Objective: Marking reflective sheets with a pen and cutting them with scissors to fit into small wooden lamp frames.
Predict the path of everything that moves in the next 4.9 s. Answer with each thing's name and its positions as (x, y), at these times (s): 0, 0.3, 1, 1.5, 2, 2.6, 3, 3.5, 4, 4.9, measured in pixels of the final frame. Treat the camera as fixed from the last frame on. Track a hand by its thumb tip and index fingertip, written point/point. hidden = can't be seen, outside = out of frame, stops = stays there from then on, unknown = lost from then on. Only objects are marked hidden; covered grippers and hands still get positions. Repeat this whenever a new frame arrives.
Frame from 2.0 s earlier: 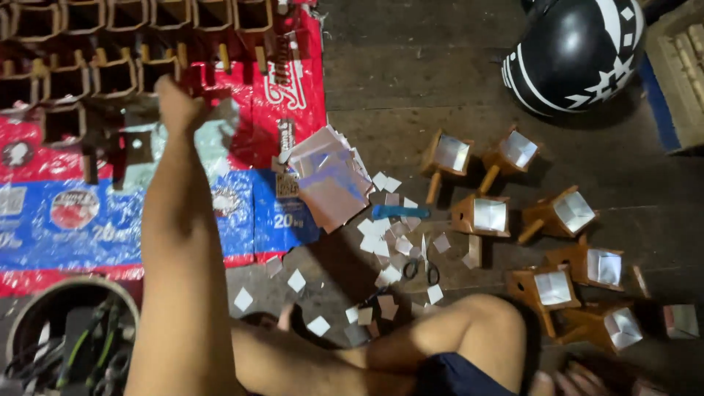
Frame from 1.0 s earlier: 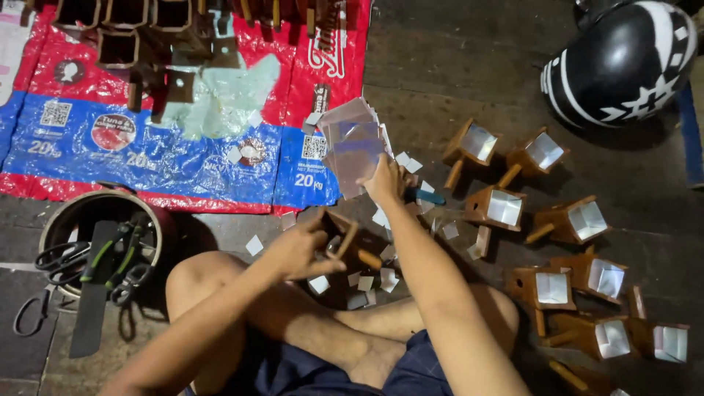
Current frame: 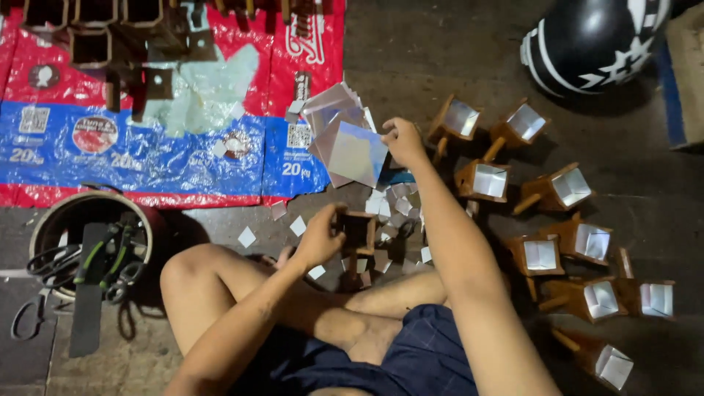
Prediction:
square reflective sheet: (357, 154) (362, 144) (340, 222) (345, 238) (353, 249) (350, 250) (350, 250) (352, 248) (349, 256) (352, 257)
blue pen: hidden hidden hidden hidden (378, 223) (366, 222) (365, 220) (404, 217) (391, 239) (389, 233)
left hand: (344, 238)/(347, 211) (340, 221)/(337, 202) (317, 209)/(314, 201) (328, 230)/(323, 208) (341, 234)/(331, 222) (337, 229)/(331, 221) (336, 231)/(331, 222) (335, 230)/(332, 223) (336, 234)/(334, 220) (334, 238)/(334, 228)
right hand: (382, 138)/(384, 132) (396, 126)/(395, 121) (381, 238)/(383, 230) (402, 238)/(401, 236) (364, 227)/(372, 223) (356, 225)/(359, 224) (355, 227)/(357, 224) (392, 215)/(387, 210) (372, 240)/(379, 231) (370, 234)/(376, 226)

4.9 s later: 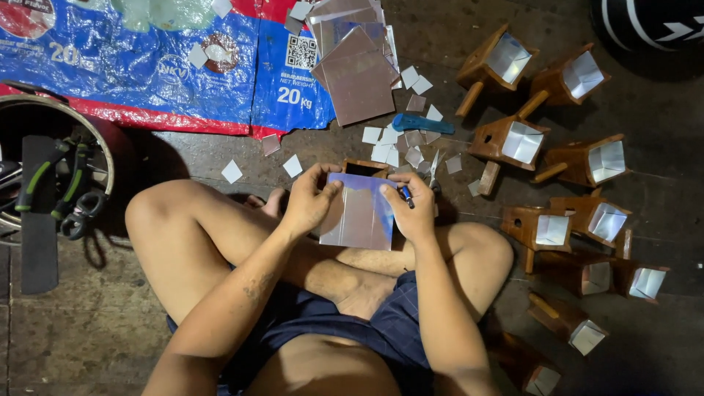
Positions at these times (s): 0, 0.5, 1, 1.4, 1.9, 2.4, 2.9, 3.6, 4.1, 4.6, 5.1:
blue pen: (406, 195) (405, 198) (407, 198) (407, 197) (405, 193) (405, 191) (404, 192) (378, 182) (370, 174) stops
right hand: (380, 187)/(388, 178) (381, 190)/(384, 181) (382, 189)/(385, 182) (382, 187)/(385, 180) (383, 181)/(385, 174) (383, 181)/(384, 174) (382, 183)/(383, 178) (363, 171)/(370, 173) (355, 166)/(364, 170) stops

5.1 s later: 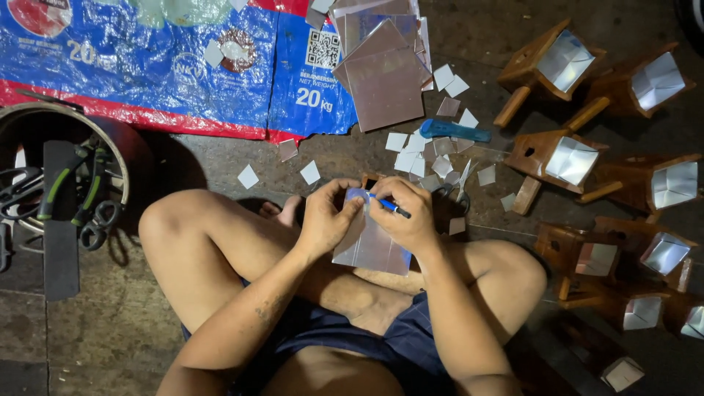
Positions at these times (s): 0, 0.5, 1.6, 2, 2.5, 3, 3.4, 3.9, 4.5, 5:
small wooden lamp frame with handle: (372, 180) (372, 180) (372, 180) (372, 180) (372, 180) (372, 180) (372, 180) (377, 180) (383, 179) (354, 197)
square reflective sheet: (370, 233) (374, 225) (379, 226) (380, 225) (379, 226) (380, 231) (388, 228) (412, 258) (412, 277) (384, 239)
blue pen: (389, 206) (430, 214) (434, 214) (436, 213) (434, 214) (435, 217) (487, 270) (482, 338) (497, 350) (462, 256)
left hand: (362, 203)/(360, 188) (359, 199)/(357, 184) (361, 197)/(359, 183) (362, 195)/(359, 182) (363, 196)/(361, 183) (363, 201)/(361, 187) (357, 204)/(352, 188) (367, 225)/(361, 205) (366, 196)/(362, 185) (351, 188)/(350, 184)
right hand: (370, 196)/(378, 201) (408, 200)/(419, 209) (419, 198)/(427, 208) (418, 198)/(425, 206) (416, 200)/(423, 207) (417, 202)/(423, 208) (459, 243)/(459, 231) (443, 299)/(455, 291) (461, 305)/(468, 305) (426, 234)/(432, 218)

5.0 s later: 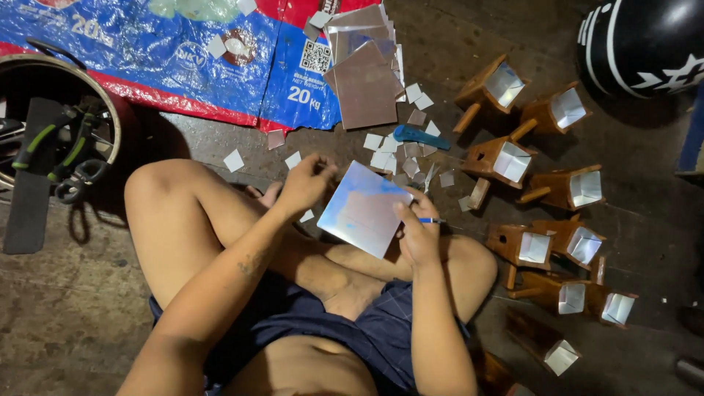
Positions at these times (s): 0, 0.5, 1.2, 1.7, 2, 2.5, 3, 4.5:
small wooden lamp frame with handle: (333, 185) (369, 175) stops
blue pen: (428, 221) (416, 213) (418, 210) (419, 209) (419, 210) (419, 210) (418, 210) (413, 204)
left hand: (335, 170)/(333, 169) (345, 191)/(344, 170) (347, 185)/(346, 178) stops
right hand: (399, 203)/(404, 191) (388, 200)/(392, 186) (389, 197)/(389, 186) (389, 196)/(390, 187) (390, 198)/(390, 188) (389, 198)/(391, 188) (388, 197)/(390, 187) (389, 187)/(392, 185)

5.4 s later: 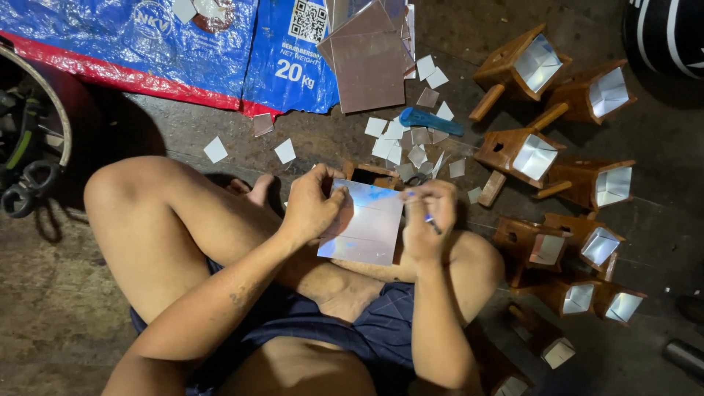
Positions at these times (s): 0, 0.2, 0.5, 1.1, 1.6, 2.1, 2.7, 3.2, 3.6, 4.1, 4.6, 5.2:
square reflective sheet: (361, 222) (354, 224) (353, 224) (354, 224) (354, 223) (354, 225) (359, 223) (359, 223) (358, 223) (359, 222) (362, 219) (400, 241)
blue pen: (430, 221) (379, 205) (376, 200) (376, 200) (376, 202) (377, 200) (413, 214) (414, 213) (415, 214) (415, 212) (453, 245) (466, 305)
left hand: (343, 193)/(342, 181) (343, 192)/(342, 181) (343, 191)/(341, 181) (343, 191)/(342, 181) (343, 191)/(342, 181) (344, 193)/(342, 182) (344, 194)/(343, 182) (343, 193)/(343, 182) (342, 193)/(342, 181) (342, 192)/(342, 181) (339, 190)/(337, 179) (346, 175)/(350, 160)
right hand: (408, 191)/(409, 188) (364, 192)/(371, 197) (357, 188)/(366, 192) (357, 188)/(365, 193) (358, 189)/(365, 195) (358, 188)/(366, 193) (394, 200)/(404, 207) (394, 200)/(404, 207) (394, 201)/(404, 207) (394, 200)/(403, 205) (436, 217)/(438, 212) (435, 268)/(447, 260)

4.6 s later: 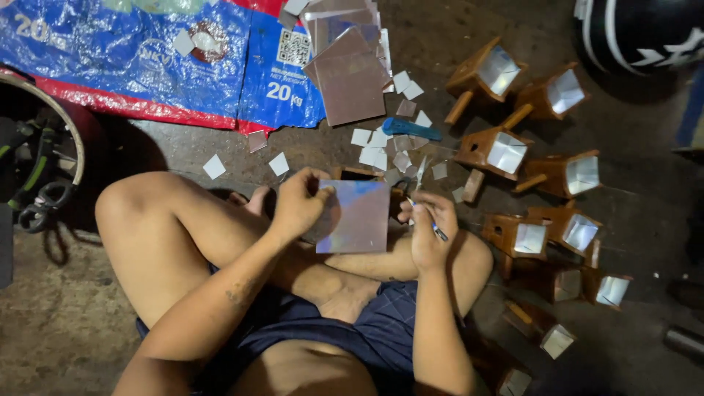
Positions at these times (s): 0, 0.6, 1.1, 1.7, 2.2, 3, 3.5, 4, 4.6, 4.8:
square reflective sheet: (353, 217) (387, 228) (388, 235) (359, 220) stops
blue pen: (436, 229) (453, 282) (464, 272) (424, 226) (417, 213) (415, 222) (415, 221) (418, 223) (414, 215) (415, 214)
left hand: (329, 191)/(328, 182) (332, 168)/(336, 158) (334, 184)/(329, 176) (334, 184)/(333, 169) (334, 194)/(336, 179) (339, 192)/(338, 180) stops
right hand: (418, 205)/(419, 201) (421, 251)/(431, 242) (432, 239)/(434, 235) (397, 208)/(400, 207) (383, 201)/(387, 186) stops

